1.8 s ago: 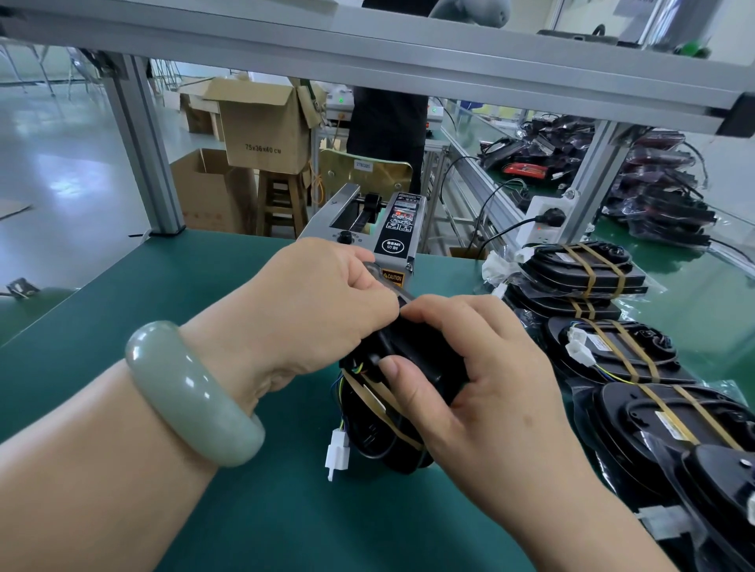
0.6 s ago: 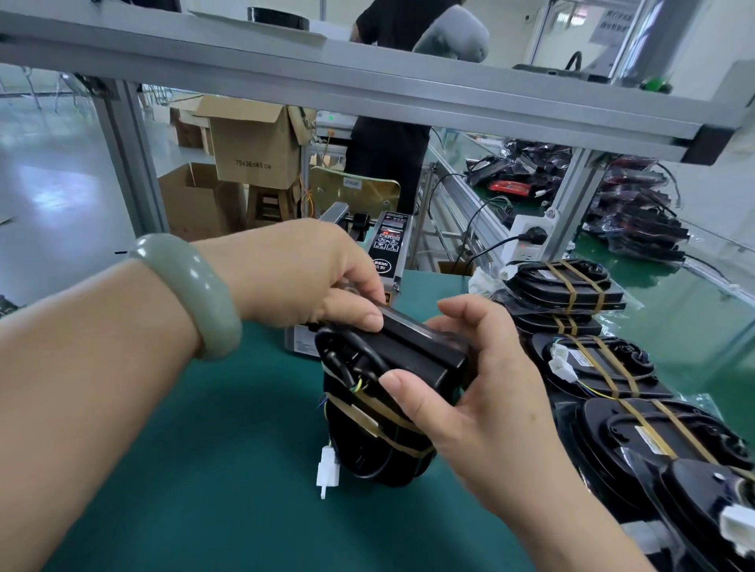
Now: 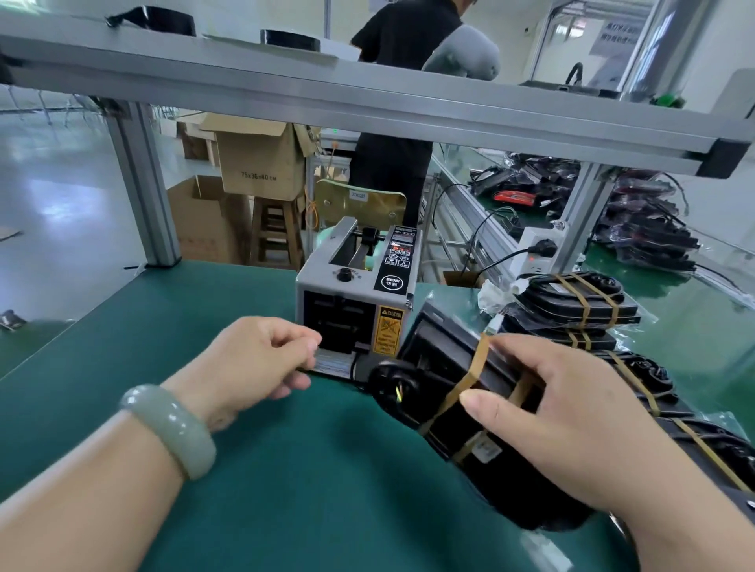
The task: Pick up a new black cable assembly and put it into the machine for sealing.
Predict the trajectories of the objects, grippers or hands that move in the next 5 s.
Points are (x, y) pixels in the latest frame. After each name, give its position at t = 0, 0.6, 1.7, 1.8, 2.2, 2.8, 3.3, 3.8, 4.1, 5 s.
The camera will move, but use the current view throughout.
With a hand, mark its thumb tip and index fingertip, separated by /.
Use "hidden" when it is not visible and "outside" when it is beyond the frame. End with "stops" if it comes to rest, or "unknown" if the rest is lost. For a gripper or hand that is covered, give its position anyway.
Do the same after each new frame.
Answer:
black oval cable assembly with rubber bands: (481, 415) (453, 442) (447, 446) (449, 445) (446, 443) (442, 452) (440, 457) stops
left hand: (314, 338)/(322, 340) (332, 312)/(331, 321) (326, 314)/(328, 322) (324, 316)/(326, 324) (325, 310)/(327, 319) (360, 333)/(360, 345) (381, 349)/(384, 370) (384, 349)/(384, 369) (370, 350)/(375, 361) (388, 350)/(379, 372)
right hand: (464, 402)/(467, 371) (425, 422)/(433, 387) (413, 424)/(430, 392) (412, 419)/(427, 384) (407, 413)/(430, 384) (398, 427)/(402, 341) (398, 433)/(404, 347) (397, 430)/(388, 350) stops

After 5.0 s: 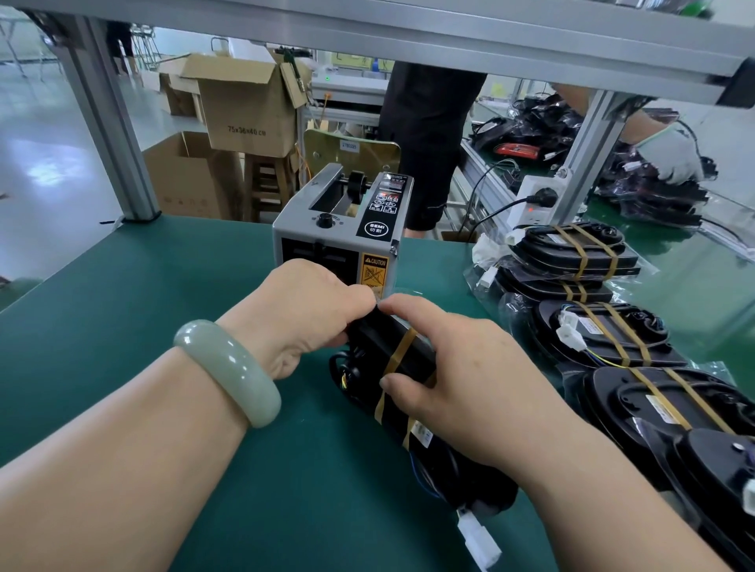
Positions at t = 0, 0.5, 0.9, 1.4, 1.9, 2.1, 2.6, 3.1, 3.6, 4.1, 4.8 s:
black oval cable assembly with rubber bands: (419, 408) (418, 406) (423, 404) (423, 389) (419, 399) (418, 399) (420, 398) (381, 387) (379, 389) (380, 389) (400, 426)
left hand: (369, 298)/(358, 319) (366, 277)/(365, 298) (371, 276)/(382, 305) (370, 311)/(385, 287) (313, 264)/(315, 275) (315, 263)/(315, 273) (321, 256)/(315, 268) (326, 280)/(332, 295) (313, 260)/(315, 268) (307, 266)/(313, 274) (405, 382)/(374, 409)
right hand: (374, 378)/(367, 298) (372, 375)/(371, 305) (375, 379)/(409, 318) (444, 490)/(448, 357) (432, 483)/(443, 383) (429, 483)/(442, 384) (434, 486)/(441, 382) (380, 469)/(405, 371) (380, 470)/(403, 376) (378, 468)/(405, 374) (382, 475)/(416, 379)

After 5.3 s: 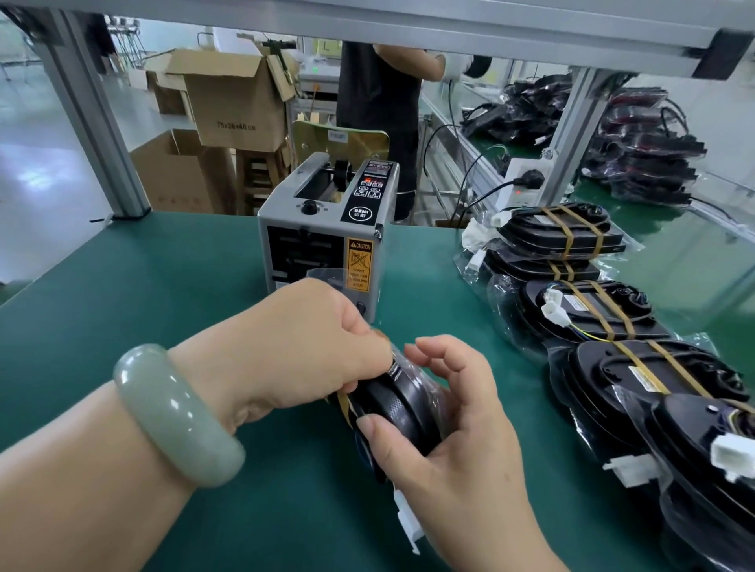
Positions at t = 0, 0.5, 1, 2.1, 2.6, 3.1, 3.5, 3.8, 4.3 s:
black oval cable assembly with rubber bands: (383, 399) (383, 405) (385, 392) (381, 385) (390, 394) (377, 393) (366, 391) (362, 388) (353, 383)
small piece of black tape: (395, 369) hidden hidden hidden hidden hidden (378, 335) (380, 316) (409, 345)
left hand: (387, 353)/(357, 383) (397, 357)/(376, 369) (406, 332)/(377, 294) (401, 341)/(414, 318) (424, 332)/(406, 340) (387, 318)/(377, 333) (366, 330)/(371, 339) (377, 311)/(380, 314) (381, 334)/(401, 326)
right hand: (352, 438)/(405, 343) (369, 419)/(394, 362) (367, 421)/(404, 371) (430, 397)/(450, 355) (386, 385)/(414, 345) (358, 386)/(392, 343) (361, 388)/(400, 348) (376, 383)/(385, 355) (410, 354)/(380, 359)

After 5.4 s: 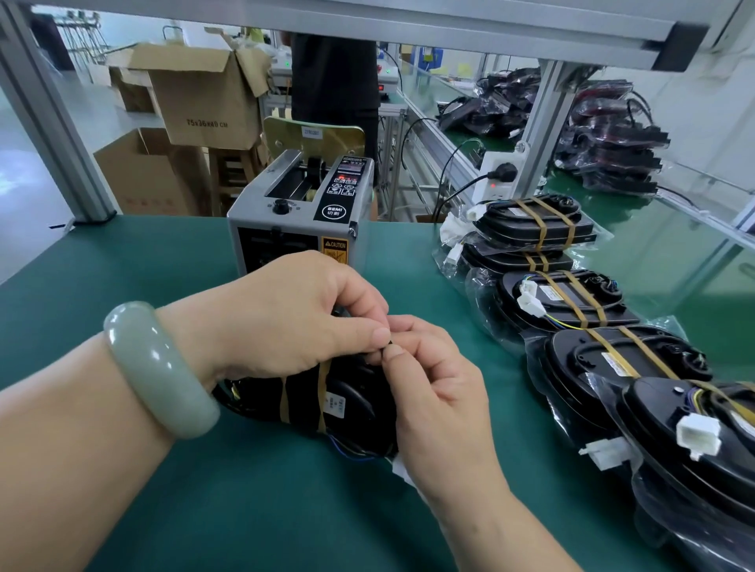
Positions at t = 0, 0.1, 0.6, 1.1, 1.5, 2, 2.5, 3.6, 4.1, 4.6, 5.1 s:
black oval cable assembly with rubber bands: (319, 389) (318, 390) (320, 387) (317, 394) (309, 401) (312, 406) (314, 415) (320, 396) (355, 363) (311, 329) (314, 345)
small piece of black tape: (387, 344) (384, 347) (341, 327) (338, 351) (330, 367) hidden hidden hidden hidden hidden hidden
left hand: (391, 337)/(391, 347) (389, 333)/(377, 358) (341, 309)/(313, 341) (345, 337)/(330, 363) (339, 355)/(324, 376) (337, 348)/(291, 368) (345, 358)/(329, 362) (332, 333)/(359, 326) (328, 353)/(318, 268) (259, 250)/(295, 263) (273, 256)/(273, 270)
right hand: (379, 347)/(358, 359) (378, 351)/(360, 362) (341, 397)/(363, 345) (309, 431)/(343, 341) (295, 448)/(321, 356) (292, 450)/(319, 360) (301, 439)/(321, 368) (306, 496)/(333, 373) (342, 268)/(383, 327) (305, 429)/(310, 279) (308, 381)/(306, 276)

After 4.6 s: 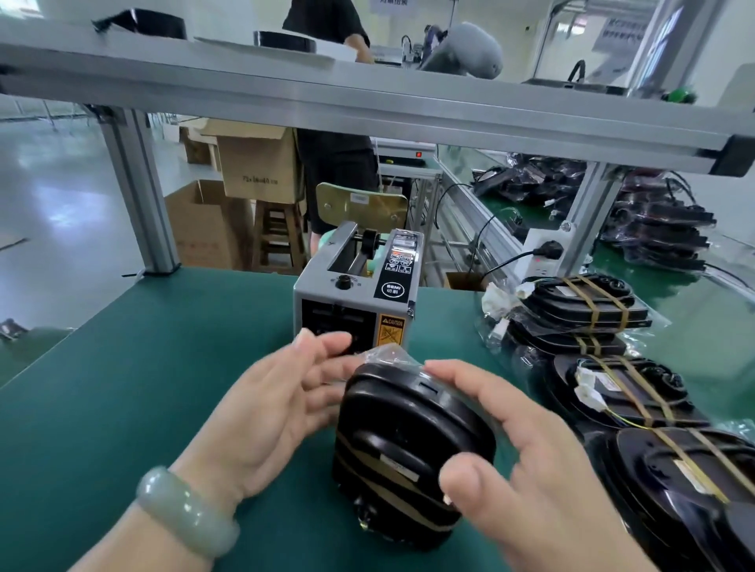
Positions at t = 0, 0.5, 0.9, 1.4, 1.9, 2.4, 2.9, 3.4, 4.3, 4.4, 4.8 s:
black oval cable assembly with rubber bands: (409, 448) (391, 447) (389, 452) (390, 451) (391, 459) (388, 459) (385, 456) (382, 461) (388, 456) (386, 454) (381, 453)
left hand: (333, 334)/(358, 342) (329, 325)/(328, 340) (330, 324)/(330, 334) (343, 340)/(329, 368) (371, 384)/(356, 409) (362, 400)/(342, 414) (364, 390)/(365, 411) (370, 393)/(355, 415) (368, 396)/(350, 410) (370, 397)/(343, 420) (352, 375)/(352, 375)
right hand: outside/(397, 383) (380, 483)/(388, 374) (366, 484)/(385, 375) (385, 478)/(392, 374) (341, 493)/(378, 380) (335, 498)/(381, 385) (338, 483)/(380, 389) (340, 478)/(376, 391) (342, 478)/(396, 390) (334, 470)/(387, 389) (347, 456)/(381, 395)

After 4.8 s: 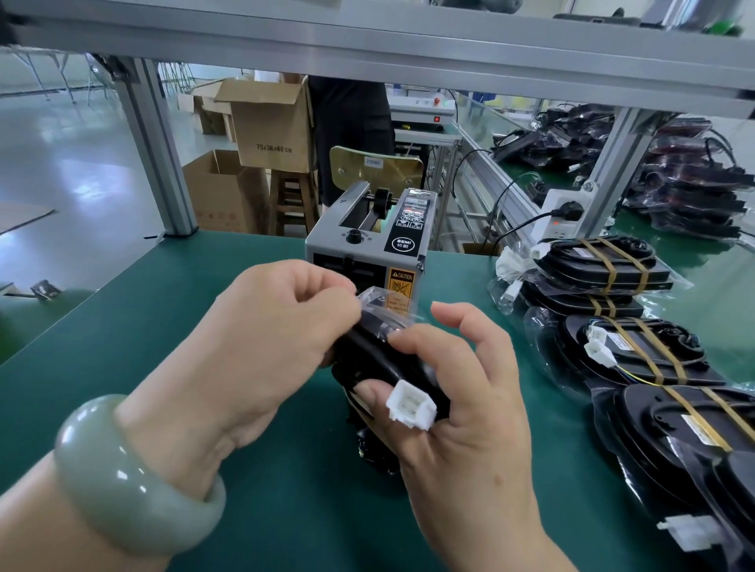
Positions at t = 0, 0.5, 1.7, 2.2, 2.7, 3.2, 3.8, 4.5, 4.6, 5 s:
black oval cable assembly with rubber bands: (385, 380) (400, 388) (437, 418) (424, 412) (424, 420) stops
left hand: (358, 309)/(359, 314) (421, 290)/(433, 302) (406, 324)/(417, 339) (338, 293)/(343, 304) (351, 278)/(352, 288) (346, 284)/(346, 291) (384, 355)/(371, 374) (382, 361)/(379, 379) (381, 360)/(378, 379) (389, 361)/(393, 366)
right hand: (352, 382)/(385, 327) (361, 402)/(432, 319) (404, 412)/(419, 302) (397, 429)/(406, 317) (396, 436)/(405, 322) (396, 435)/(407, 327) (389, 446)/(413, 372) (389, 457)/(409, 352) (390, 455)/(410, 354) (390, 447)/(401, 364)

